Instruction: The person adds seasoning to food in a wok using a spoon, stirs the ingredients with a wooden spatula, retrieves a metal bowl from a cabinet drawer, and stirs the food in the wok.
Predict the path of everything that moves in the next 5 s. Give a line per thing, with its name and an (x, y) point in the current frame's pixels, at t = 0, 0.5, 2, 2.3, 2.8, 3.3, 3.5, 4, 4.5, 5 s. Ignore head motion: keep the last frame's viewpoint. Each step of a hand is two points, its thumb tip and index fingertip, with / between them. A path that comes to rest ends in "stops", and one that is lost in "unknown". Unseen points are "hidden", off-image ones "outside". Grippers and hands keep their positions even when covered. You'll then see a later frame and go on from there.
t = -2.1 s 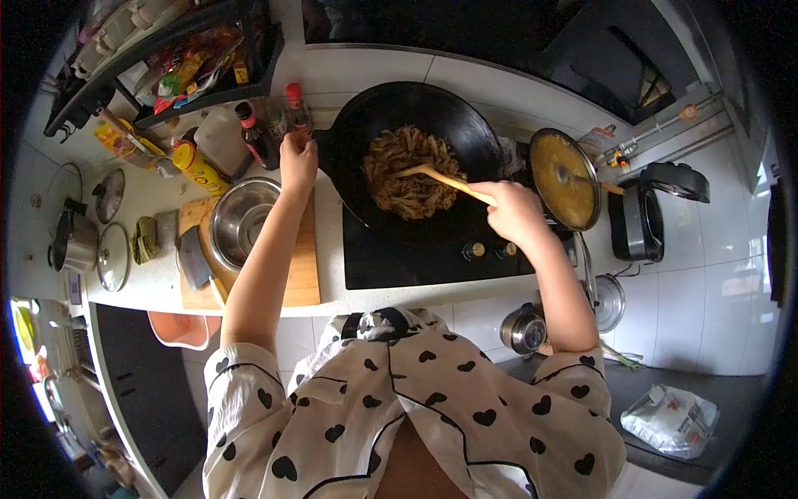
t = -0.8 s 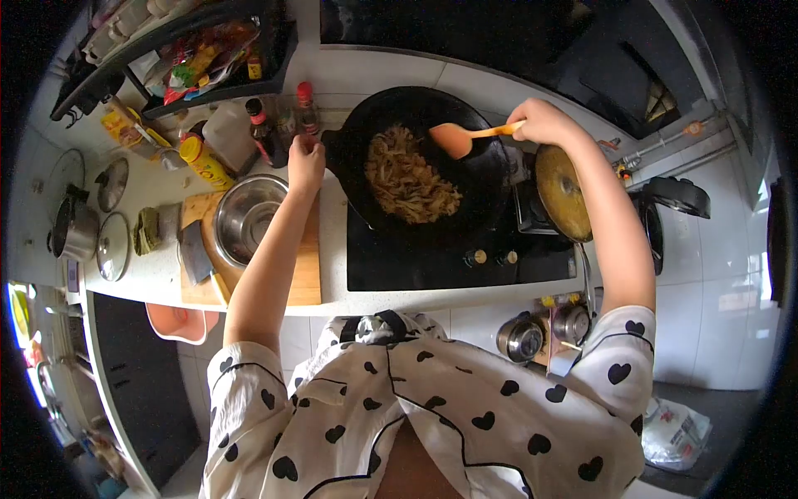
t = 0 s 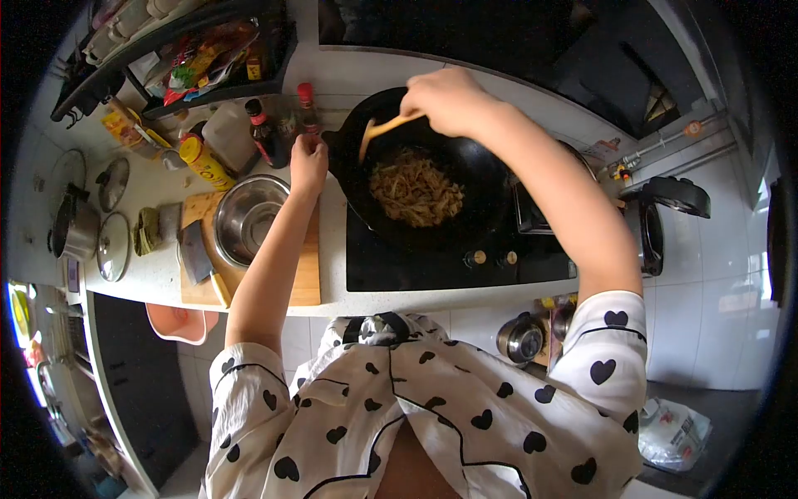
wooden spatula: (390, 125) (426, 143) (480, 190) (452, 174) (459, 186) (447, 161) (459, 169) (460, 178) (458, 187) (456, 176)
right hand: (423, 111)/(412, 113) (463, 120)/(449, 124) (525, 214)/(509, 194) (487, 206)/(474, 184) (496, 214)/(484, 193) (480, 203)/(470, 179) (499, 203)/(485, 180) (500, 208)/(484, 184) (510, 221)/(489, 196) (502, 204)/(483, 183)

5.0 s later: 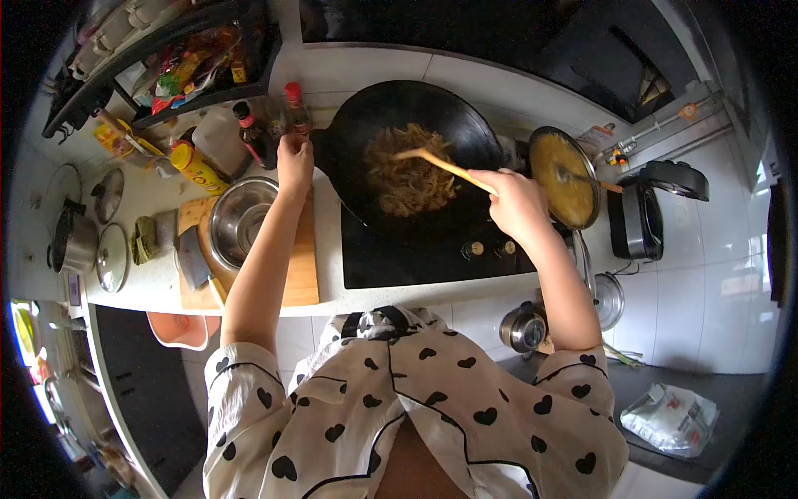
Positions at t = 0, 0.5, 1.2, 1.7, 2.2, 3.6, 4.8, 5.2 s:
wooden spatula: (449, 167) (462, 166) (454, 191) (454, 191) (454, 191) hidden hidden hidden
dark cabinet drawer with wire dish rack: hidden hidden hidden hidden hidden (465, 308) (468, 292) (469, 298)
left hand: (305, 142)/(302, 140) (306, 141)/(300, 137) (399, 189)/(408, 172) (401, 205)/(409, 186) (409, 252)/(420, 227) (461, 322)/(458, 312) (461, 288)/(459, 293) (461, 299)/(460, 303)
right hand: (496, 194)/(476, 173) (506, 203)/(490, 180) (468, 204)/(470, 178) (483, 199)/(453, 185) (472, 250)/(449, 226) (479, 315)/(469, 311) (468, 287)/(471, 287) (468, 298)/(470, 297)

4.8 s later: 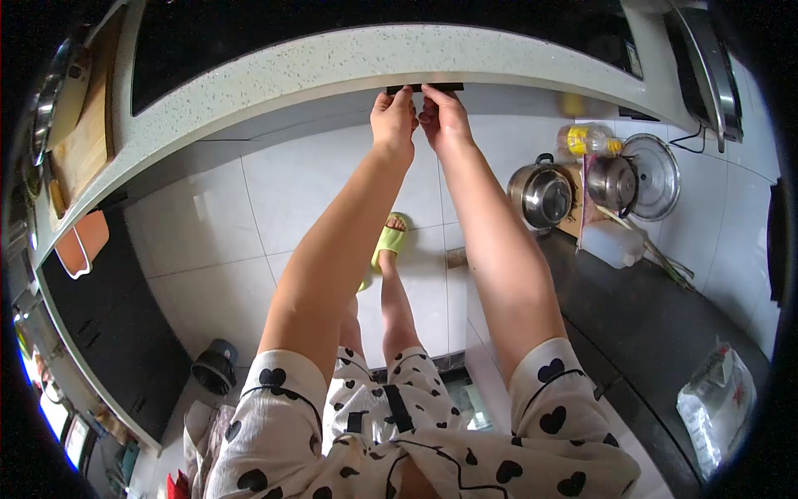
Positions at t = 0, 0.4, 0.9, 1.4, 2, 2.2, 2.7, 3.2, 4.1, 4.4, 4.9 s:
dark cabinet drawer with wire dish rack: (421, 90) (422, 101) (411, 151) (406, 193) (404, 227) (406, 233) (416, 246) stops
left hand: (407, 86)/(405, 96) (409, 107)/(407, 116) (404, 192)/(420, 179) (370, 170)/(381, 164) (367, 229)/(363, 204) (374, 238)/(369, 213) (381, 251)/(374, 227) (392, 234)/(389, 208) (388, 138)/(389, 145) (386, 138)/(389, 144) (384, 140)/(383, 145)
right hand: (424, 84)/(434, 87) (426, 106)/(433, 106) (449, 164)/(445, 151) (441, 158)/(415, 157) (417, 214)/(404, 206) (417, 224)/(404, 217) (422, 241)/(407, 234) (421, 225)/(404, 216) (420, 127)/(418, 138) (418, 130)/(419, 139) (419, 136)/(424, 134)

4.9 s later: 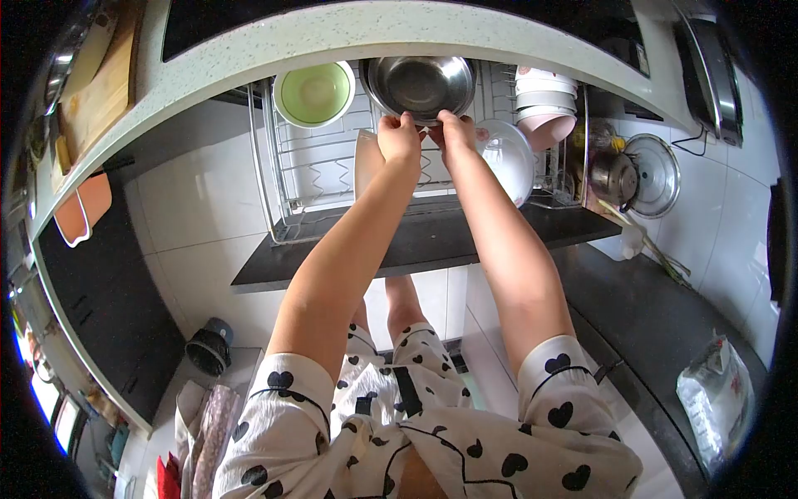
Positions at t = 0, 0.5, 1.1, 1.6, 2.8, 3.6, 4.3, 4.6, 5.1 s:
stainless steel bowl: (421, 85) (426, 99) (432, 192) (411, 214) (448, 96) (450, 91) (443, 86) (440, 85) (439, 81)
stainless steel bowl: hidden hidden (395, 75) (395, 75) (395, 75) (395, 75) (367, 67) (348, 87) (307, 99)
left hand: (406, 112)/(405, 117) (413, 127)/(407, 121) (410, 217)/(408, 201) (391, 219)/(393, 213) (428, 122)/(418, 115) (403, 107)/(395, 106) (395, 112)/(390, 117) (355, 114)/(353, 119) (303, 140)/(304, 138)
right hand: (440, 111)/(444, 111) (450, 133)/(449, 134) (460, 226)/(461, 214) (445, 232)/(446, 220) (467, 122)/(468, 121) (464, 119)/(467, 119) (464, 110)/(460, 108) (462, 103)/(458, 102) (462, 90)/(463, 100)

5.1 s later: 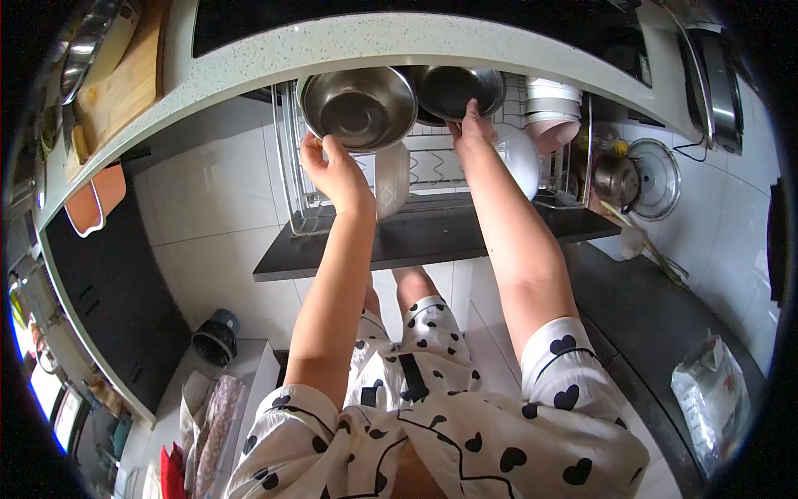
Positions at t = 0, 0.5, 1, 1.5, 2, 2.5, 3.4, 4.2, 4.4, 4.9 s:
dark cabinet drawer with wire dish rack: (431, 217) (431, 217) (431, 217) (431, 217) (431, 217) (431, 217) (490, 142) (483, 82) stops
stainless steel bowl: (358, 107) (371, 103) (424, 120) (468, 245) (442, 315) (421, 305) (413, 228) (375, 253) (401, 495) hidden
left hand: (329, 138)/(330, 136) (348, 132)/(351, 132) (387, 142)/(380, 128) (409, 222)/(389, 189) (376, 287)/(378, 261) (366, 287)/(381, 275) (358, 199)/(368, 183) (338, 182)/(341, 148) (307, 196)/(340, 156) (271, 308)/(344, 203)
right hand: (475, 96)/(475, 104) (468, 100)/(468, 103) (460, 141)/(462, 114) (479, 245)/(491, 208) (462, 305)/(473, 261) (457, 301)/(465, 252) (458, 210)/(469, 160) (453, 173)/(455, 122) (474, 184)/(473, 125) (612, 256)/(587, 149)

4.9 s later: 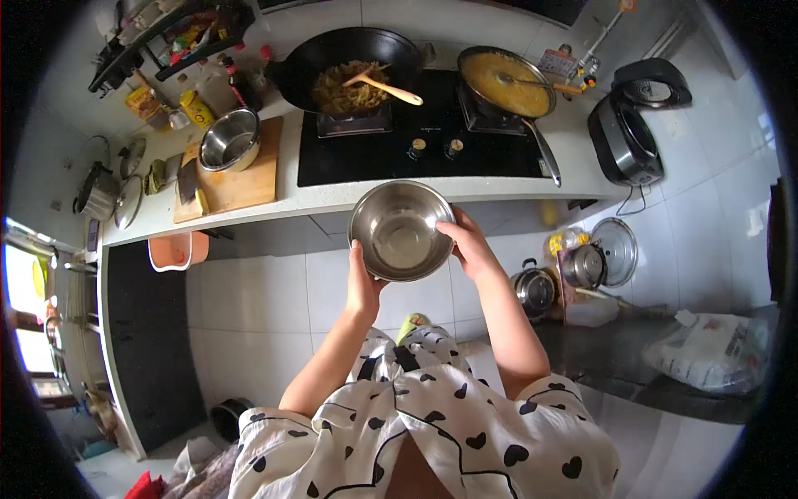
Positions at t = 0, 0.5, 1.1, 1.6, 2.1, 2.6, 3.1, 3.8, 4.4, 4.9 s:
stainless steel bowl: (401, 231) (383, 223) (289, 161) (217, 149) (203, 123) (208, 123) (212, 119) (245, 132) (221, 139) (201, 148)
left hand: (355, 243)/(374, 235) (335, 240)/(355, 232) (251, 167)/(277, 172) (186, 147)/(201, 148) (189, 103)/(190, 99) (211, 88)/(205, 80) (192, 100)/(193, 94) (218, 137)/(229, 133) (193, 144)/(197, 138) (175, 153)/(181, 148)
right hand: (441, 226)/(437, 208) (419, 209)/(415, 196) (313, 147)/(323, 144) (229, 157)/(237, 145) (218, 133)/(212, 136) (216, 130)/(206, 134) (230, 133)/(223, 133) (263, 129)/(264, 130) (244, 139)/(243, 142) (222, 145)/(224, 147)

